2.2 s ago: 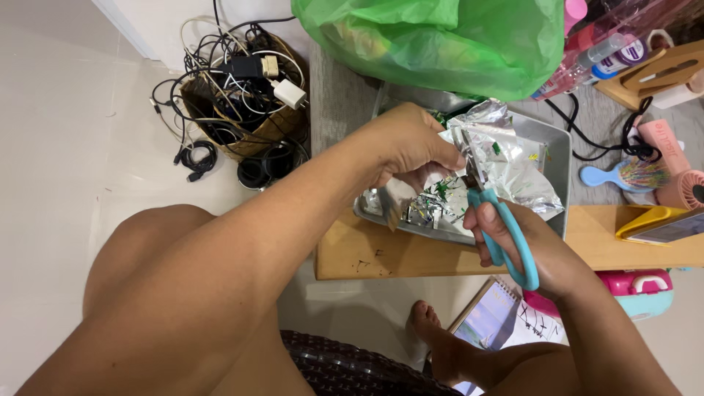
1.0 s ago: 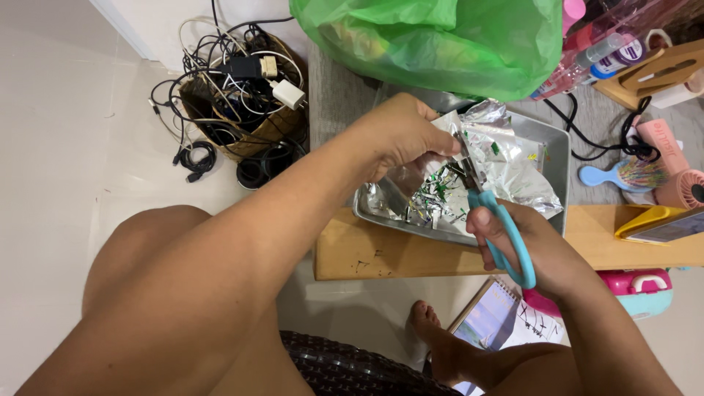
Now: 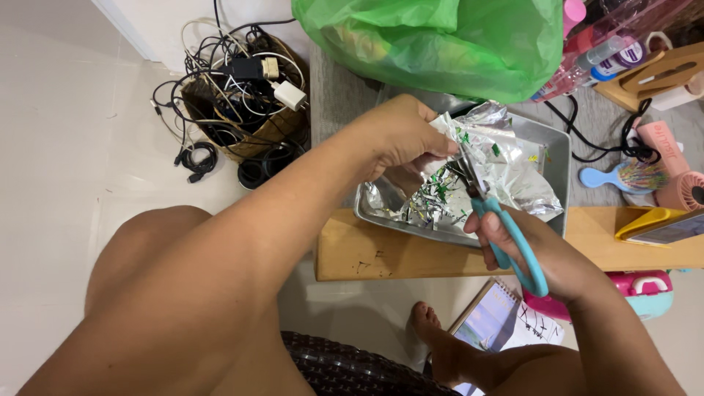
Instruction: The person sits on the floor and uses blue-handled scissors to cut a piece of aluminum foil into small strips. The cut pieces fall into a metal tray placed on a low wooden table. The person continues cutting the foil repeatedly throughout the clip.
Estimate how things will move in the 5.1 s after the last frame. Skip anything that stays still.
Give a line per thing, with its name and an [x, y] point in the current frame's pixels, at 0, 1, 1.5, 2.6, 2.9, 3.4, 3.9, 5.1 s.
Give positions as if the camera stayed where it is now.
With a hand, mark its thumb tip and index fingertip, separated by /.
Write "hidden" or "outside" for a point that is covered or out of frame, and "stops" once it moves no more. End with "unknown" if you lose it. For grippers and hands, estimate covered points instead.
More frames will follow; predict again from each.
silver and green foil piece: [433, 157] [427, 170] [429, 183] [429, 171] [428, 178] [429, 180] [432, 171] [417, 182]
left hand: [453, 147]/[446, 147] [454, 148]/[444, 149] [462, 167]/[455, 162] [456, 155]/[450, 149] [456, 162]/[450, 155] [460, 161]/[452, 160] [454, 156]/[447, 150] [459, 159]/[451, 159]
right hand: [490, 214]/[474, 230] [481, 214]/[479, 238] [483, 211]/[479, 236] [484, 215]/[481, 238] [480, 216]/[488, 242] [480, 212]/[486, 239] [484, 217]/[480, 235] [493, 210]/[478, 236]

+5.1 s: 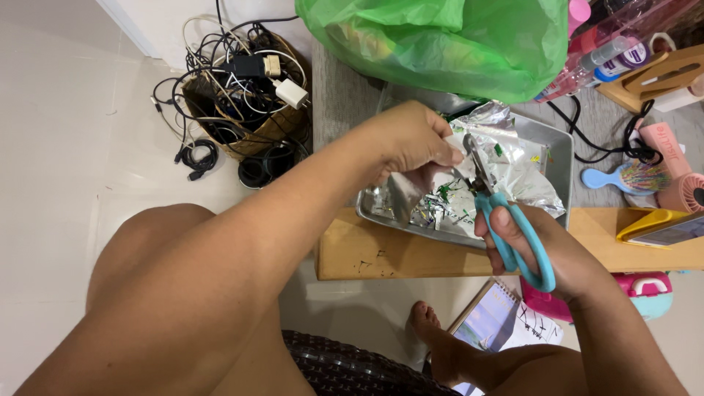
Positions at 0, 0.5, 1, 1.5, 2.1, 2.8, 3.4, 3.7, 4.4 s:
blue-handled scissors: [496, 208] [497, 200] [493, 211] [492, 207] [501, 202] [547, 195] [547, 195] [547, 195] [524, 230]
silver and green foil piece: [420, 181] [418, 184] [436, 160] [429, 170] [425, 184] [402, 185] [404, 189] [424, 183] [431, 183]
left hand: [462, 159]/[455, 159] [464, 157]/[450, 159] [466, 141]/[452, 148] [461, 155]/[453, 152] [457, 174]/[445, 169] [407, 161]/[398, 174] [447, 156]/[441, 147] [440, 164]/[438, 151] [437, 182]/[436, 161]
right hand: [497, 211]/[481, 236] [488, 208]/[483, 234] [496, 215]/[467, 228] [490, 211]/[476, 237] [481, 214]/[491, 239] [541, 264]/[548, 243] [592, 302]/[582, 264] [608, 293]/[594, 259] [512, 253]/[533, 229]

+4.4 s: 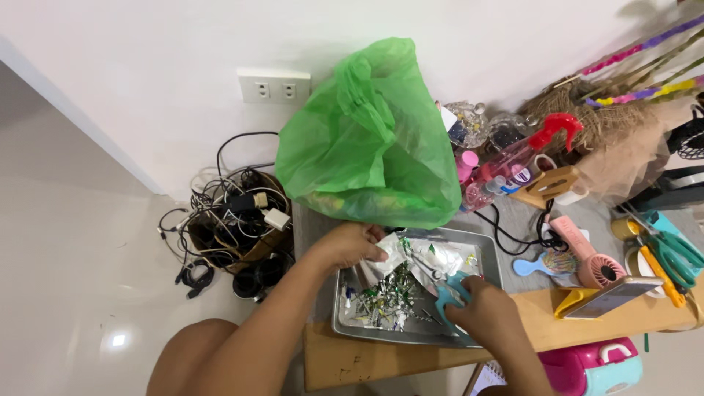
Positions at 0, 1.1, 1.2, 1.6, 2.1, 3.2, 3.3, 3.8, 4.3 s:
blue-handled scissors: [447, 289] [477, 225] [485, 224] [458, 235] [480, 239] [426, 269] stops
silver and green foil piece: [384, 257] [436, 228] [438, 218] [412, 218] [422, 216] [407, 212] [407, 213] stops
left hand: [387, 258]/[387, 241] [384, 246]/[394, 226] [415, 263]/[413, 263] [410, 228]/[403, 232] [418, 228]/[416, 229] [411, 225]/[404, 228] [412, 224]/[405, 227] [412, 228]/[407, 232] [414, 230]/[410, 236]
right hand: [448, 305]/[464, 285] [447, 231]/[460, 223] [451, 229]/[462, 219] [437, 237]/[433, 244] [445, 236]/[449, 231] [429, 265]/[402, 285] [429, 264]/[403, 280] [426, 264]/[405, 284] [430, 261]/[410, 283]

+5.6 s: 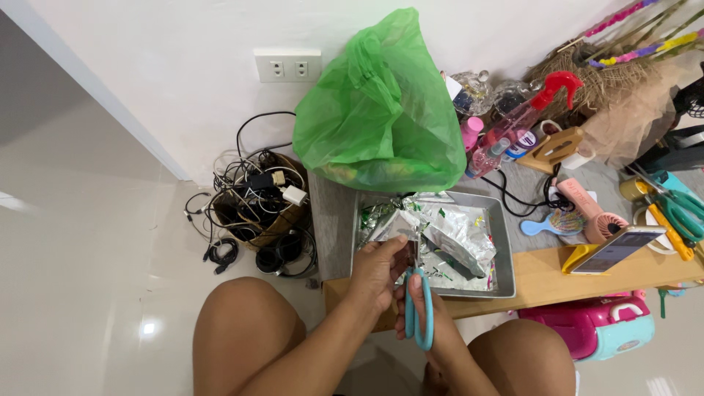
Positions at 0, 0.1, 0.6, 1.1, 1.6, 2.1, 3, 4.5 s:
left hand: [402, 238]/[400, 241] [403, 238]/[400, 241] [406, 243]/[404, 245] [411, 251]/[409, 253] [398, 235]/[396, 236] [405, 242]/[401, 243] [415, 256]/[409, 252] [410, 253]/[404, 248]
right hand: [418, 277]/[398, 297] [416, 277]/[399, 299] [420, 276]/[403, 299] [429, 272]/[411, 294] [417, 281]/[396, 299] [414, 281]/[398, 302] [429, 273]/[413, 294] [423, 279]/[406, 300]

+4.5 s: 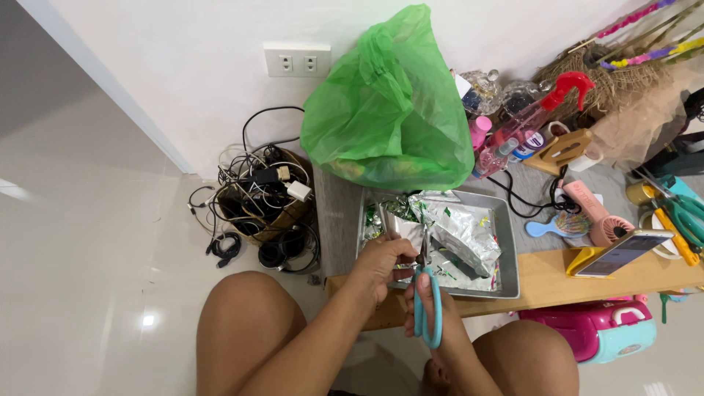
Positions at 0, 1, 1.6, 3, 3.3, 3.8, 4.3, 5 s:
blue-handled scissors: [426, 282] [467, 263] [426, 279] [421, 285] [422, 284] [424, 282] [425, 283] [431, 278]
silver and green foil piece: [404, 231] [410, 249] [396, 230] [384, 223] [388, 225] [388, 223] [391, 225] [396, 230]
left hand: [413, 250]/[406, 245] [429, 257]/[427, 253] [407, 234]/[406, 229] [391, 219]/[393, 220] [398, 223]/[399, 224] [404, 228]/[401, 225] [407, 233]/[402, 232] [411, 237]/[408, 236]
right hand: [426, 276]/[408, 297] [449, 266]/[442, 263] [427, 276]/[404, 288] [418, 282]/[401, 293] [422, 280]/[401, 293] [421, 279]/[408, 297] [420, 279]/[410, 299] [425, 275]/[416, 296]

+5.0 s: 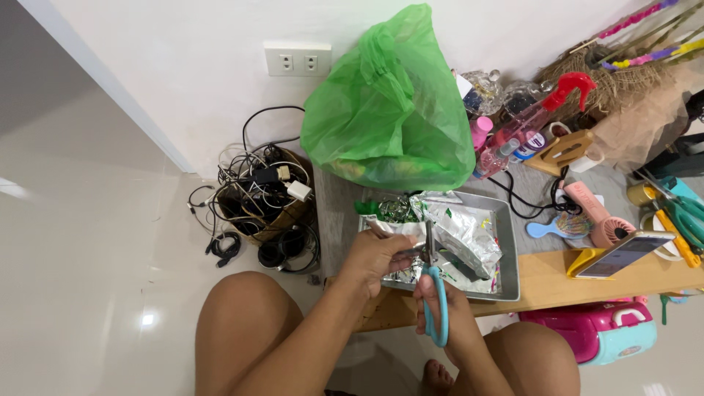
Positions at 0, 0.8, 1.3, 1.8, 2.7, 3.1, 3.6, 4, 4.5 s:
blue-handled scissors: [432, 279] [424, 285] [429, 283] [424, 286] [428, 282] [425, 287] [426, 285] [430, 281] [467, 267]
silver and green foil piece: [397, 231] [391, 225] [396, 232] [385, 224] [392, 226] [391, 227] [395, 230] [397, 232] [413, 253]
left hand: [412, 239]/[410, 238] [409, 235]/[403, 235] [415, 244]/[413, 243] [402, 229]/[401, 228] [410, 236]/[407, 234] [409, 237]/[404, 230] [414, 240]/[411, 237] [415, 244]/[412, 241] [431, 261]/[429, 262]
right hand: [426, 277]/[417, 298] [420, 284]/[412, 302] [424, 280]/[414, 300] [424, 287]/[407, 296] [422, 282]/[414, 301] [424, 287]/[408, 297] [424, 284]/[411, 301] [422, 282]/[413, 300] [435, 271]/[443, 261]

